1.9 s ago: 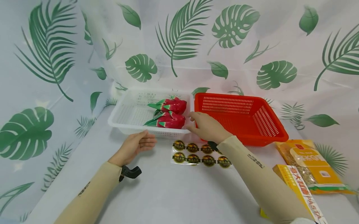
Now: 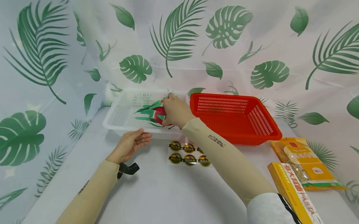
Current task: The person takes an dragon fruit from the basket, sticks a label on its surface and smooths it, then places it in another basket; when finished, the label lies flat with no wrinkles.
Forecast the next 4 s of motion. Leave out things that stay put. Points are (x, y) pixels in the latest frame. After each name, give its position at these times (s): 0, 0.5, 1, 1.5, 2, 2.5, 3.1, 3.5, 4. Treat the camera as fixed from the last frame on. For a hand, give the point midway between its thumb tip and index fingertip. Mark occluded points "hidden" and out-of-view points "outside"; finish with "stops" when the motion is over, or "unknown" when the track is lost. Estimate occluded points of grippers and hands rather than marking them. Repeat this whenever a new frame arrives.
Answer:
red and green dragon fruit: (163, 114) (173, 121) (184, 145) (193, 177) (206, 198) (209, 206) stops
left hand: (153, 131) (153, 131) (153, 131) (152, 131) (153, 131) (152, 131) (163, 138) (173, 146) (176, 148)
right hand: (170, 115) (182, 123) (193, 148) (200, 177) (214, 198) (213, 206) (209, 180) (201, 155) (189, 148)

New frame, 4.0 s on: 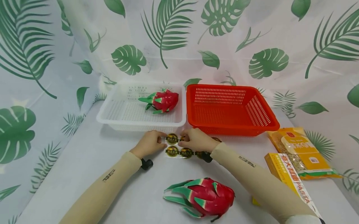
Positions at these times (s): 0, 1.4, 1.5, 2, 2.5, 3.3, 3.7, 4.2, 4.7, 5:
round gold and black sticker: (172, 139) (176, 141) (176, 141) (181, 144) (193, 150) (219, 186) (223, 204) stops
left hand: (173, 141) (172, 142) (173, 142) (182, 138) (194, 149) (218, 184) (221, 202) (218, 203) stops
right hand: (185, 140) (185, 139) (186, 140) (191, 142) (202, 146) (231, 179) (235, 197) (231, 193) (231, 193) (232, 199)

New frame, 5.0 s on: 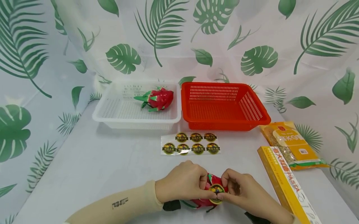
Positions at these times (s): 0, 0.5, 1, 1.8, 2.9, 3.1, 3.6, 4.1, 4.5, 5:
red and green dragon fruit: (204, 192) (204, 192) (204, 192) (203, 191) (201, 185) (200, 174) (197, 132) (205, 109) (212, 103) (215, 98)
round gold and black sticker: (217, 194) (217, 193) (217, 193) (216, 193) (213, 187) (212, 176) (209, 133) (219, 110) (229, 103) (228, 98)
left hand: (213, 193) (213, 194) (211, 190) (214, 187) (209, 183) (208, 172) (206, 132) (216, 110) (226, 102) (227, 98)
right hand: (226, 189) (226, 192) (229, 189) (231, 180) (233, 124) (234, 122) (238, 120) stops

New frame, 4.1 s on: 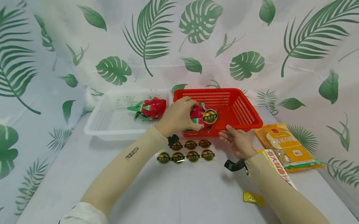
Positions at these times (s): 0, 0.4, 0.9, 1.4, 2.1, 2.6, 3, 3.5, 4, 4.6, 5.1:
red and green dragon fruit: (196, 116) (203, 110) (207, 104) (204, 107) stops
round gold and black sticker: (210, 116) (220, 109) (219, 104) (216, 108) stops
left hand: (207, 116) (217, 108) (218, 104) (216, 109) (216, 110) (215, 105) (206, 103) (178, 132) (145, 135) (133, 131) (133, 131)
right hand: (231, 125) (231, 126) (231, 126) (230, 126) (230, 127) (230, 126) (230, 125) (219, 130) (212, 126) (186, 112) (168, 102)

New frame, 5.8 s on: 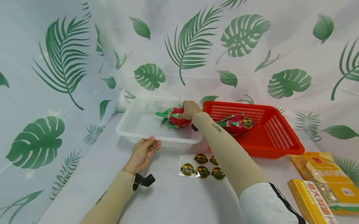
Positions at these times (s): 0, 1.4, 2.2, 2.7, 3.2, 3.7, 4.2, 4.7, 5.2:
red and green dragon fruit: (179, 117) (178, 116) (193, 121) (204, 137) (214, 161) (223, 199) (228, 214) (229, 216) (230, 216)
left hand: (160, 137) (160, 137) (160, 138) (160, 137) (160, 138) (159, 138) (159, 138) (164, 140) (190, 155)
right hand: (186, 113) (184, 115) (200, 119) (213, 135) (225, 159) (231, 196) (235, 211) (236, 214) (240, 197)

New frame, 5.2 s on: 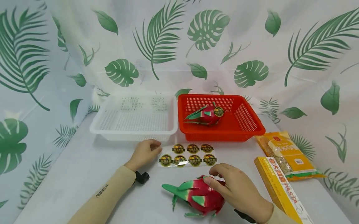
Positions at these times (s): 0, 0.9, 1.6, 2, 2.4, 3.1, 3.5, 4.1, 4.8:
round gold and black sticker: (178, 149) (178, 149) (183, 152) (183, 152) (184, 150) (193, 153) (195, 157) (199, 165) (212, 185)
left hand: (168, 146) (177, 152) (179, 152) (179, 153) (177, 150) (174, 147) (187, 149) (201, 163) (213, 185)
right hand: (211, 176) (205, 152) (191, 148) (191, 149) (193, 147) (204, 151) (205, 154) (210, 161) (225, 183)

